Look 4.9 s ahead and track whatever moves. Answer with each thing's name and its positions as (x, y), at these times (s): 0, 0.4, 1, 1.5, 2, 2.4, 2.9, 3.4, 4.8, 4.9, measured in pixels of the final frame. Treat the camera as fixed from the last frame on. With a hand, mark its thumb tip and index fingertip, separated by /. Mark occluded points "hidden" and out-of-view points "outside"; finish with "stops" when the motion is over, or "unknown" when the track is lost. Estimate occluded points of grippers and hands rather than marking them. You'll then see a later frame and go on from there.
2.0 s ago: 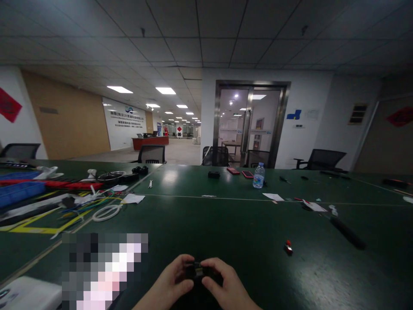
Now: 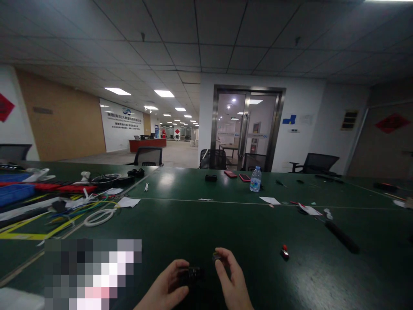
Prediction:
small black plastic device: (190, 275) (190, 275) (190, 282) (186, 285) (186, 285) (185, 284) stops
small metallic plug-in piece: (217, 256) (223, 253) (225, 253) (196, 284) (194, 290) (195, 289) (194, 287) (194, 286) stops
left hand: (188, 289)/(190, 267) (189, 291)/(190, 267) (182, 301)/(192, 272) (180, 302)/(192, 275) (181, 301)/(193, 274) (181, 300)/(193, 273) (182, 298)/(193, 272) (181, 297)/(193, 271) (179, 293)/(191, 271) (180, 294)/(191, 272)
right hand: (217, 260)/(214, 251) (224, 254)/(221, 250) (224, 255)/(222, 251) (199, 296)/(194, 285) (199, 301)/(192, 291) (198, 301)/(192, 289) (197, 303)/(191, 284) (201, 301)/(192, 279) (199, 298)/(193, 278) (199, 298)/(193, 280)

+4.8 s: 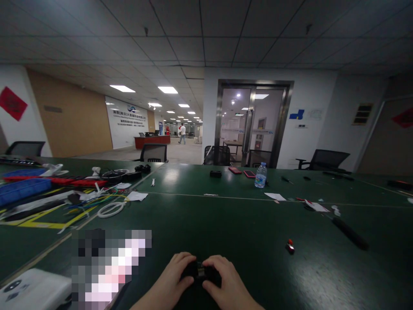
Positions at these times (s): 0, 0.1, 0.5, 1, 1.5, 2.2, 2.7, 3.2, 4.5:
small metallic plug-in piece: (201, 271) (201, 272) (202, 273) (202, 274) (210, 260) (225, 247) (232, 245) (230, 246) (201, 271)
right hand: (207, 286)/(201, 267) (207, 286)/(201, 269) (208, 285)/(201, 272) (206, 282)/(201, 273) (213, 267)/(209, 256) (226, 251)/(225, 242) (233, 249)/(233, 239) (232, 250)/(230, 242) (204, 281)/(197, 270)

